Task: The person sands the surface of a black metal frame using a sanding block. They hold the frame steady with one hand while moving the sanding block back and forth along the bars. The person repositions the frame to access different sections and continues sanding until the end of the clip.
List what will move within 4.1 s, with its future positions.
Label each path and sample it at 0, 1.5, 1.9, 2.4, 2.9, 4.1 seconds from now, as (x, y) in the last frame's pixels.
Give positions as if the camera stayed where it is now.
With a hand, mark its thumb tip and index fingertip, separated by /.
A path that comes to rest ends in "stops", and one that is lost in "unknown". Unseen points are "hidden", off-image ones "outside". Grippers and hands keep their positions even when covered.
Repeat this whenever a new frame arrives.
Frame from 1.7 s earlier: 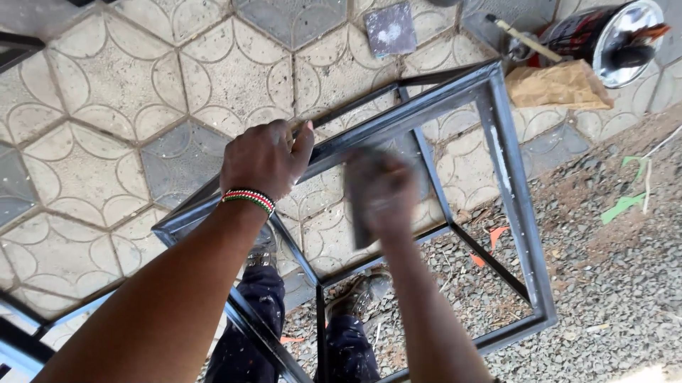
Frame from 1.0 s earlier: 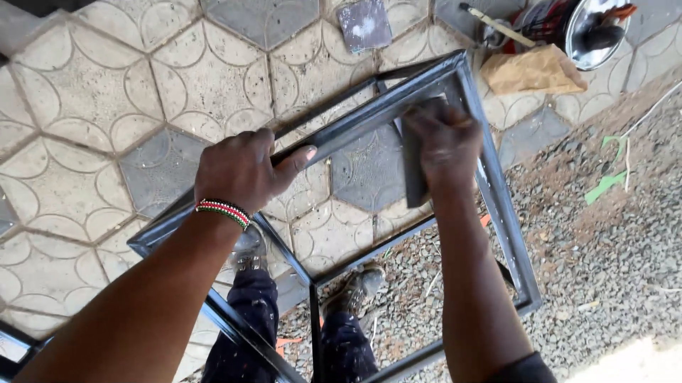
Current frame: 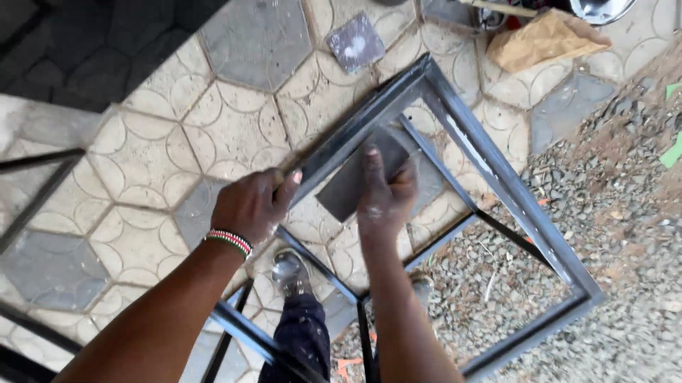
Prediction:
dark gray sanding block: (360, 176) (331, 187) (388, 142) (340, 181) (387, 131) (352, 214)
left hand: (298, 176)/(282, 191) (323, 130)/(317, 166) (318, 131)/(316, 163) (319, 153)/(316, 149) (312, 157)/(313, 149) (322, 143)/(309, 146)
right hand: (377, 146)/(382, 158) (347, 150)/(363, 167) (388, 126)/(399, 132) (349, 152)/(360, 167) (406, 98)/(409, 115) (343, 221)/(339, 221)

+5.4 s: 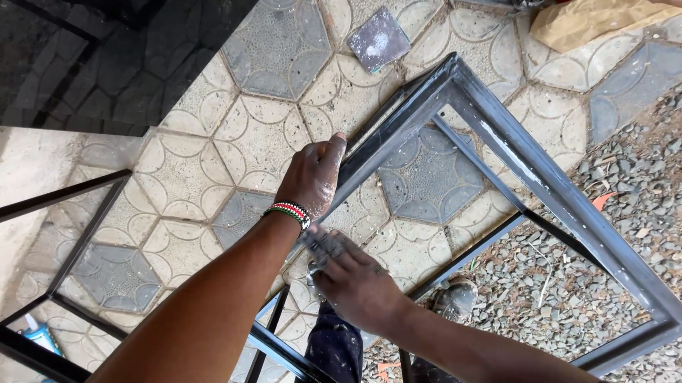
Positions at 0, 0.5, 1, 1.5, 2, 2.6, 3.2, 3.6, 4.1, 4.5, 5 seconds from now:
black metal table frame: (368, 154) (366, 159) (345, 187) (344, 173) (346, 171) (333, 181) (333, 181) (341, 177) (352, 167) (345, 165) (354, 156)
dark gray sanding block: hidden hidden (471, 234) (511, 209) (496, 214) (501, 215) (485, 217) (488, 214) (468, 199) (554, 204) (454, 139)
left hand: (338, 135)/(326, 176) (338, 140)/(331, 165) (330, 248)/(292, 221) (442, 152)/(370, 162) (346, 252)/(279, 266) (465, 175)/(416, 145) (456, 154)/(446, 91) (454, 162)/(453, 94) (386, 70)/(380, 131) (383, 78)/(383, 128) (385, 77)/(382, 115)
right hand: (334, 288)/(322, 282) (336, 260)/(353, 263) (455, 222)/(483, 228) (510, 191)/(523, 201) (499, 210)/(516, 205) (475, 203)/(486, 187) (474, 200)/(471, 187) (481, 198)/(477, 192) (482, 196)/(484, 188) (554, 183)/(547, 172) (456, 151)/(446, 107)

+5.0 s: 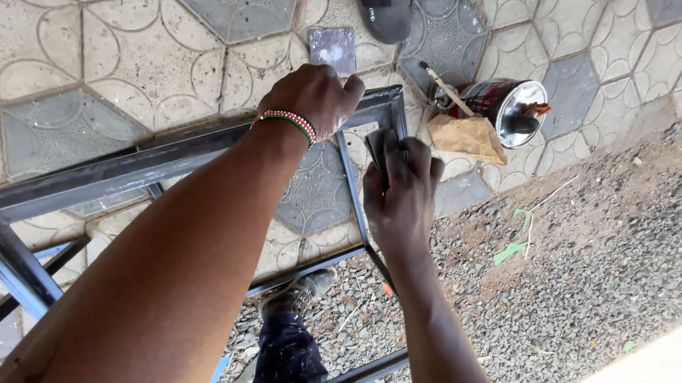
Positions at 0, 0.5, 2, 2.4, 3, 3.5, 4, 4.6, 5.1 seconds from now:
black metal table frame: (288, 128) (285, 133) (285, 130) (285, 134) (279, 135) (274, 135) (278, 138) (278, 131) (273, 134)
dark gray sanding block: (380, 160) (384, 161) (385, 149) (379, 147) (351, 149) (326, 159) (349, 153) (362, 146) (321, 188)
left hand: (355, 77)/(330, 108) (352, 81)/(326, 103) (344, 85)/(327, 108) (345, 81)/(331, 106) (334, 92)/(327, 107) (321, 103)/(326, 105) (323, 103)/(322, 107) (320, 101)/(323, 106) (319, 101)/(315, 113)
right hand: (377, 170)/(387, 132) (380, 169)/(382, 147) (383, 160)/(382, 127) (374, 167)/(362, 146) (369, 172)/(353, 146) (355, 181)/(335, 158) (356, 186)/(342, 152) (366, 172)/(352, 147) (328, 207)/(315, 170)

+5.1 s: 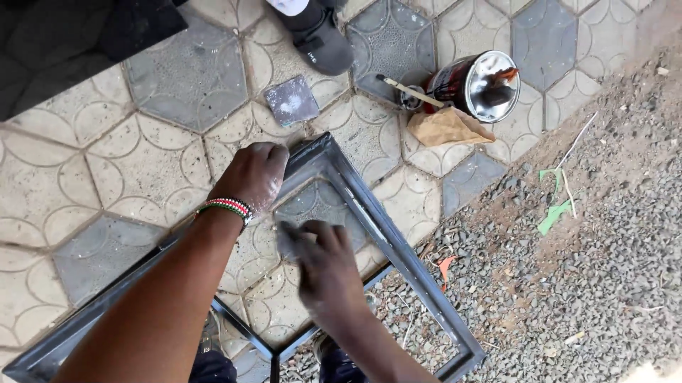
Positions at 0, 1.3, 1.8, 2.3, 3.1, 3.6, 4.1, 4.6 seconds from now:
black metal table frame: (245, 202) (263, 194) (261, 199) (260, 192) (255, 197) stops
dark gray sanding block: (293, 240) (275, 217) (283, 208) (220, 289) hidden hidden hidden (281, 237)
left hand: (275, 159)/(277, 169) (247, 183)/(251, 198) (243, 179)/(252, 196) (243, 178)/(238, 198) (240, 175)/(236, 193) (245, 172)/(246, 185) (248, 181)/(245, 178) (246, 185)/(243, 182)
right hand: (305, 255)/(282, 226) (300, 191)/(298, 214) (304, 186)/(302, 212) (210, 275)/(232, 292) (221, 333)/(222, 317) (264, 254)/(270, 245) (273, 254)/(280, 247) (296, 211)/(297, 214)

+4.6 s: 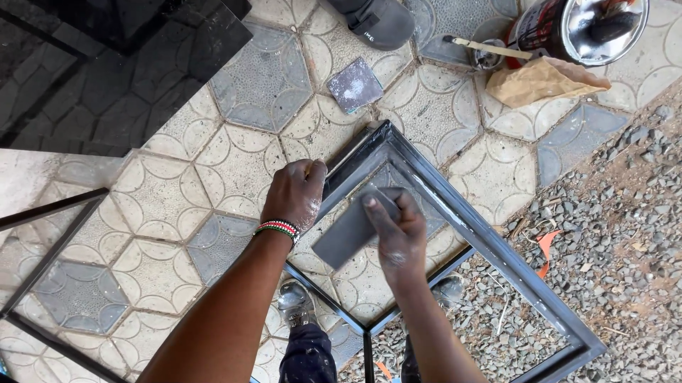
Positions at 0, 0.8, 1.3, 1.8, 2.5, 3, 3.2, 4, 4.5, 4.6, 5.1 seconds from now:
dark gray sanding block: (354, 228) (350, 213) (343, 215) (335, 218) (337, 237) (360, 222) (370, 217) (362, 228) (360, 230) (374, 216) (367, 213)
left hand: (319, 179)/(315, 176) (318, 180)/(315, 181) (320, 181)/(315, 183) (320, 183)/(317, 182) (319, 182)/(316, 183) (318, 177)/(316, 181) (316, 175)/(315, 181) (312, 184)/(314, 185) (315, 176)/(318, 189) (315, 181)/(317, 194) (316, 174)/(315, 175)
right hand: (366, 201)/(367, 204) (368, 179)/(372, 186) (359, 181)/(365, 191) (354, 181)/(357, 194) (359, 186)/(370, 193) (368, 178)/(379, 185) (365, 181)/(377, 186) (353, 192)/(361, 192) (358, 197)/(365, 197) (373, 183)/(374, 188) (353, 222)/(359, 220)

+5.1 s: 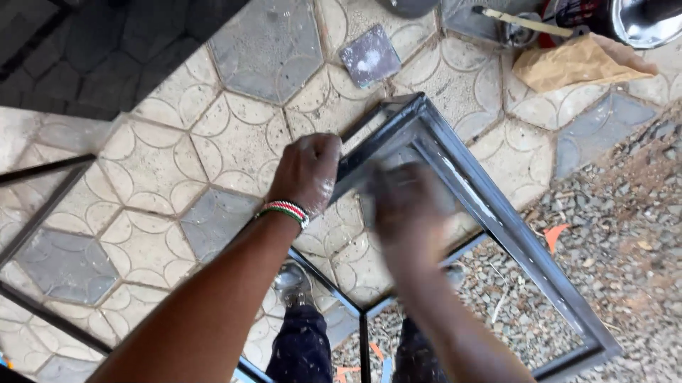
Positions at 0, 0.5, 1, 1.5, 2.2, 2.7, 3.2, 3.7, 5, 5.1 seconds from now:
black metal table frame: (347, 170) (337, 175) (335, 181) (339, 176) (340, 170) (337, 172) (337, 173) (337, 174) (328, 180) (326, 191)
dark gray sanding block: (382, 197) (418, 164) (400, 146) (411, 144) (360, 211) (373, 210) (449, 186) (463, 204) (400, 170) (418, 156)
left hand: (323, 149)/(322, 151) (355, 129)/(333, 159) (356, 125)/(336, 157) (350, 122)/(336, 153) (343, 121)/(330, 157) (342, 119)/(332, 156) (344, 125)/(331, 159) (346, 126)/(330, 160) (341, 123)/(329, 157) (336, 120)/(330, 153)
right hand: (365, 206)/(372, 204) (419, 166)/(420, 155) (400, 150)/(399, 142) (400, 155)/(407, 143) (350, 203)/(354, 210) (368, 157)/(384, 179) (436, 181)/(445, 173) (454, 204)/(459, 179) (407, 174)/(397, 158) (415, 176)/(405, 152)

